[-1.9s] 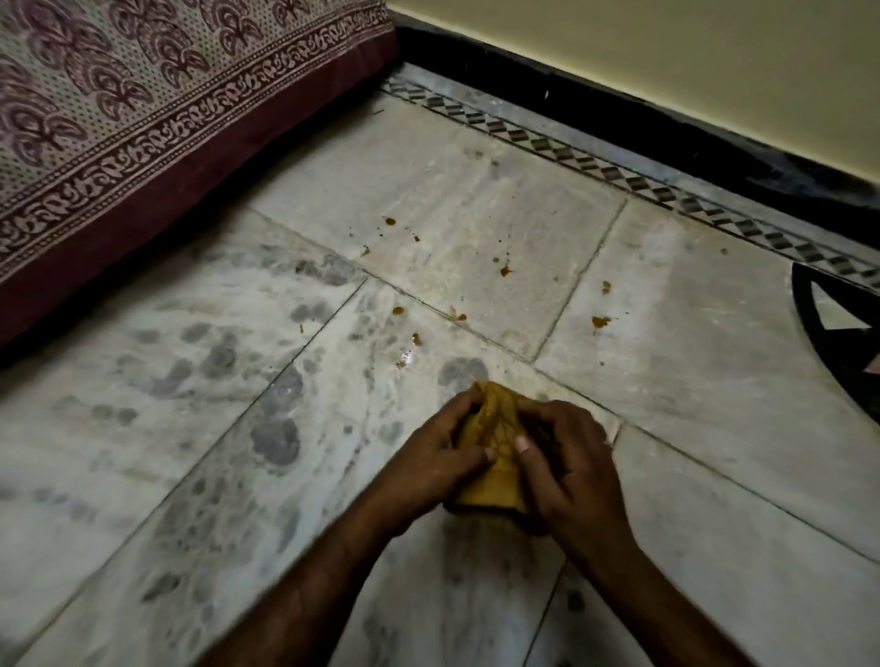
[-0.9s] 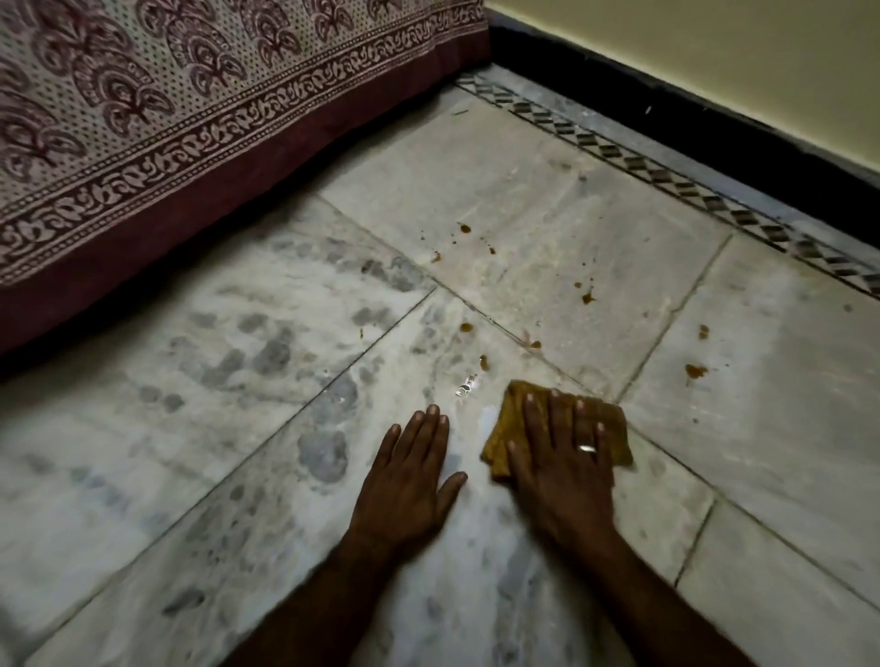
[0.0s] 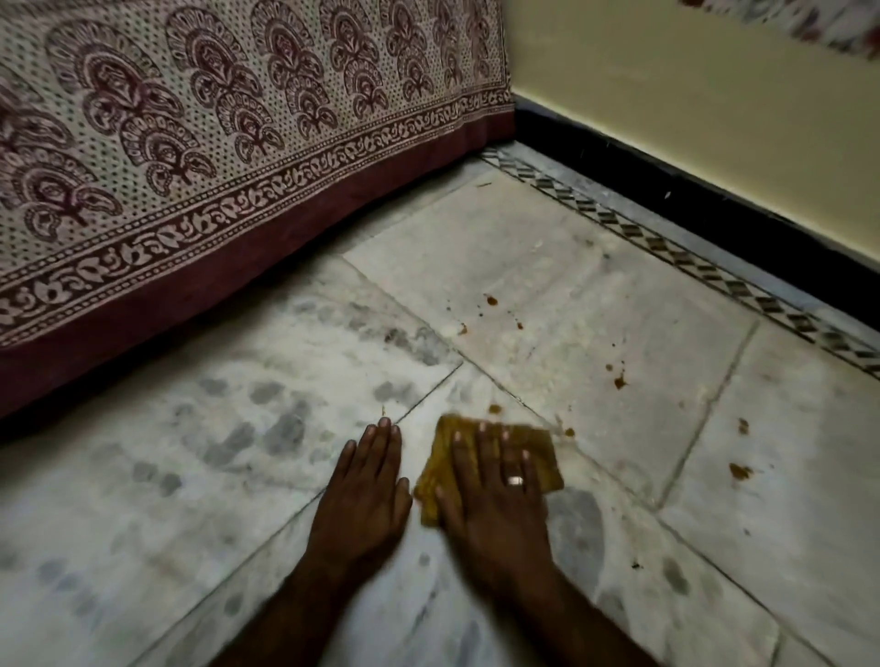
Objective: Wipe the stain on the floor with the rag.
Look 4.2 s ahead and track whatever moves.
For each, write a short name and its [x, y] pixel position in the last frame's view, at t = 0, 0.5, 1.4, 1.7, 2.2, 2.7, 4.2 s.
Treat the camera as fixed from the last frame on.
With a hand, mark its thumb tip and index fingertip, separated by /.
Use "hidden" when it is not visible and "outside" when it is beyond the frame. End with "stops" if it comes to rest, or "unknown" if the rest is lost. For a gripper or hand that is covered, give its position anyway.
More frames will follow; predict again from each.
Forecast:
yellow patterned rag: [485, 465] [469, 429] [455, 384] [458, 429] [476, 362] [453, 323] [566, 465]
left hand: [400, 481]/[391, 435] [380, 450]/[372, 411] [379, 450]/[368, 401] [382, 442]/[374, 403] [412, 375]/[392, 350] [414, 349]/[397, 330] [516, 422]/[500, 392]
right hand: [450, 487]/[470, 438] [443, 447]/[454, 405] [426, 388]/[439, 353] [437, 452]/[438, 401] [451, 373]/[463, 340] [422, 335]/[438, 304] [533, 477]/[554, 433]

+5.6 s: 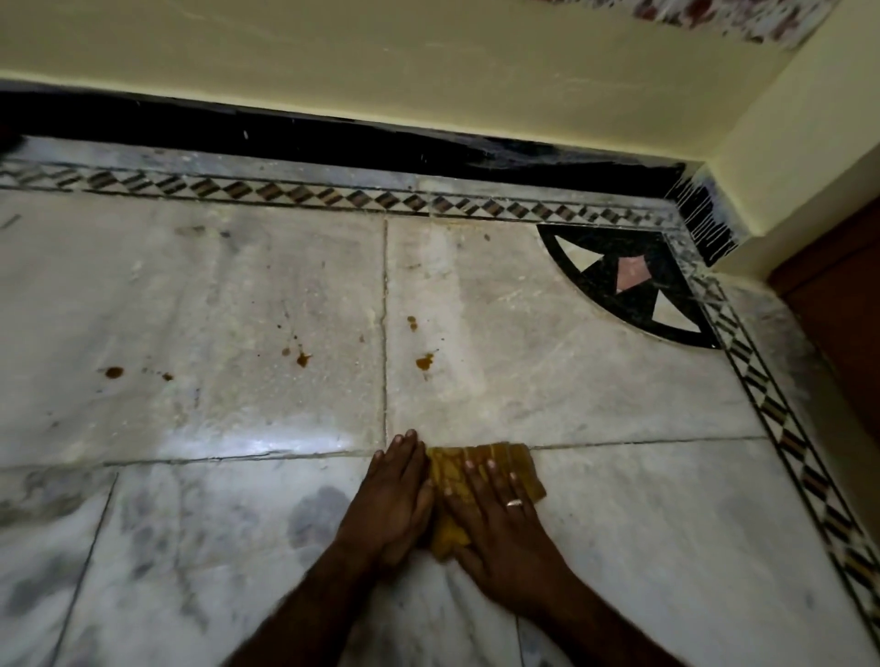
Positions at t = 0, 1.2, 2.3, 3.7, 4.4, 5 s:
yellow patterned rag: [481, 492] [470, 478] [463, 449] [472, 398] [411, 348] [362, 325]
left hand: [438, 485]/[422, 434] [475, 472]/[481, 435] [431, 453]/[420, 436] [372, 432]/[358, 395] [370, 427]/[352, 385] [275, 435]/[241, 403]
right hand: [453, 548]/[448, 491] [508, 462]/[484, 449] [496, 446]/[499, 424] [433, 415]/[451, 371] [379, 363]/[388, 324] [325, 335]/[338, 303]

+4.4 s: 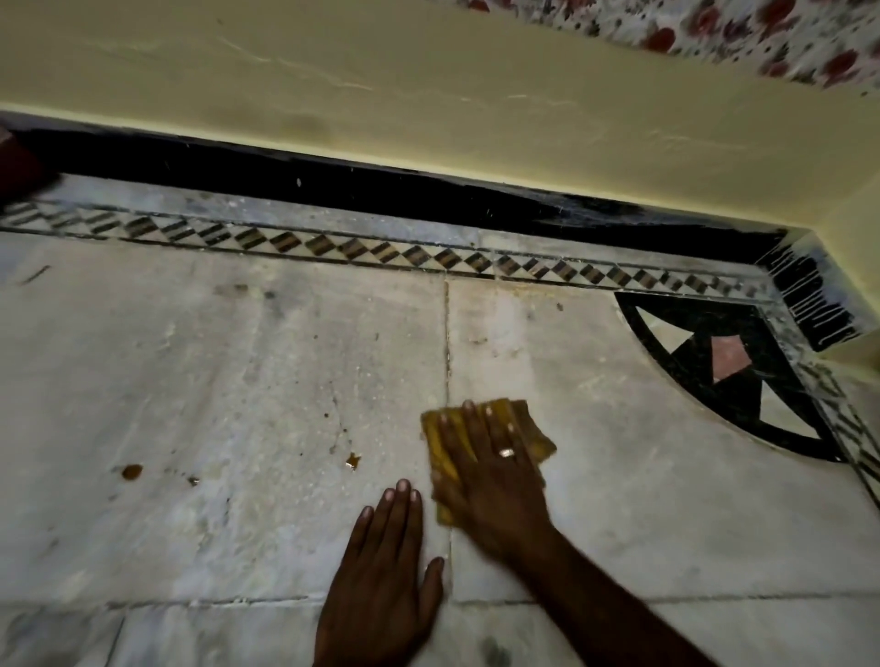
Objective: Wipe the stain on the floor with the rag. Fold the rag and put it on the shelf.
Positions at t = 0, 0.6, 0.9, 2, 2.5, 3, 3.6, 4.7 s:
yellow patterned rag: [484, 454] [425, 419] [398, 459] [161, 551] [219, 532] [277, 427] [424, 432] [275, 550]
left hand: [434, 560]/[411, 499] [319, 569]/[279, 520] [291, 563]/[252, 515] [80, 630]/[31, 579] [47, 644]/[8, 582] [88, 634]/[42, 583] [159, 612]/[131, 550] [268, 560]/[231, 507]
right hand: [445, 470]/[455, 418] [382, 432]/[396, 387] [365, 480]/[369, 428] [126, 605]/[93, 552] [195, 582]/[154, 538] [238, 466]/[231, 421] [378, 447]/[400, 398] [258, 526]/[233, 526]

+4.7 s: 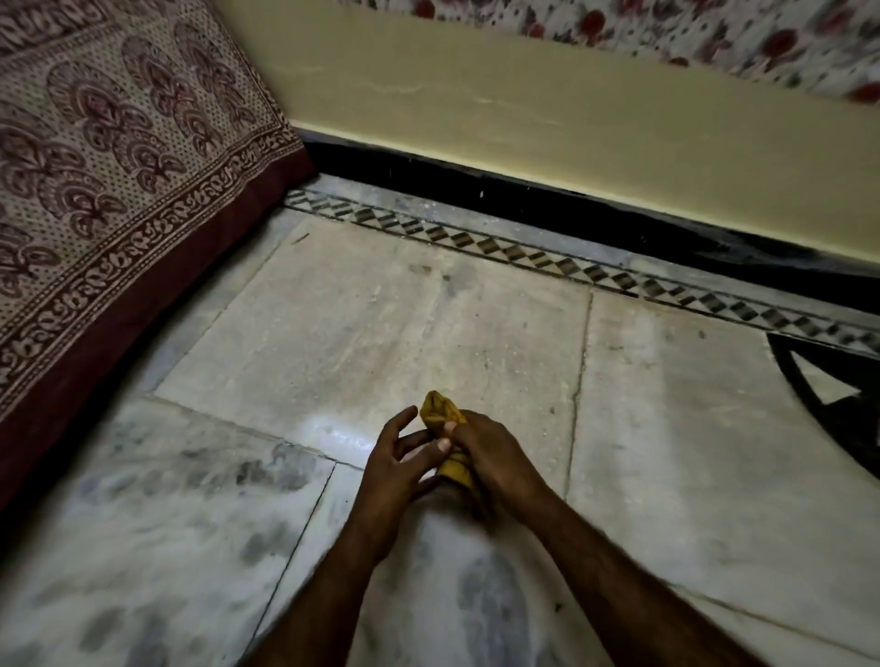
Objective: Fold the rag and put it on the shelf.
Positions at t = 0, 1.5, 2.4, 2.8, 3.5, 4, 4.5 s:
yellow patterned rag: [451, 443] [477, 346] outside hidden hidden hidden hidden
left hand: [450, 445]/[425, 407] [499, 322]/[466, 304] outside unknown
right hand: [444, 422]/[425, 419] [470, 272]/[472, 279] outside unknown

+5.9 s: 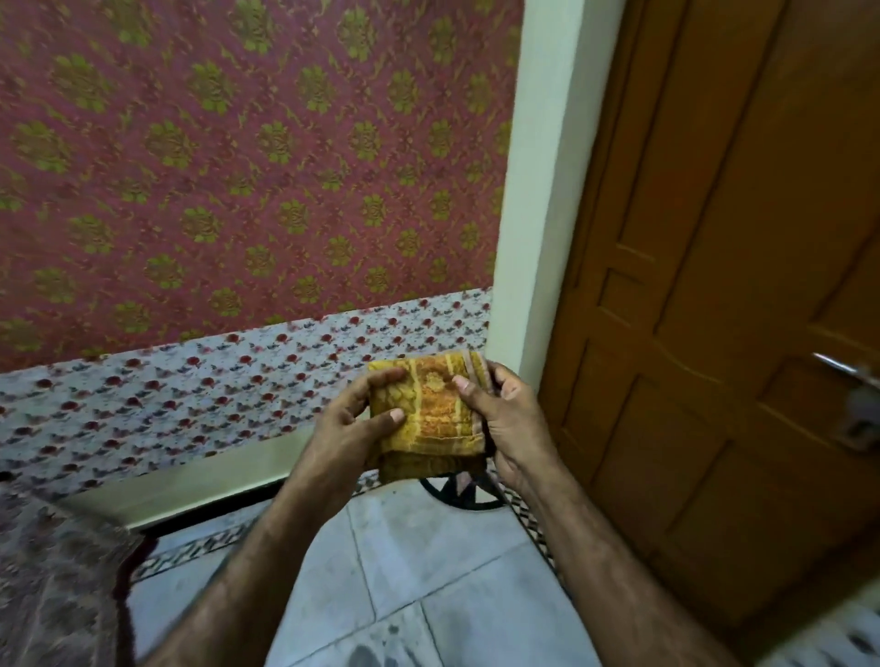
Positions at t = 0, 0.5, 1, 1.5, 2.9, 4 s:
yellow patterned rag: [429, 413] [686, 607] outside hidden hidden hidden
left hand: [403, 410]/[408, 373] [673, 638]/[644, 537] outside unknown
right hand: [452, 383]/[455, 364] [721, 590]/[719, 510] outside unknown

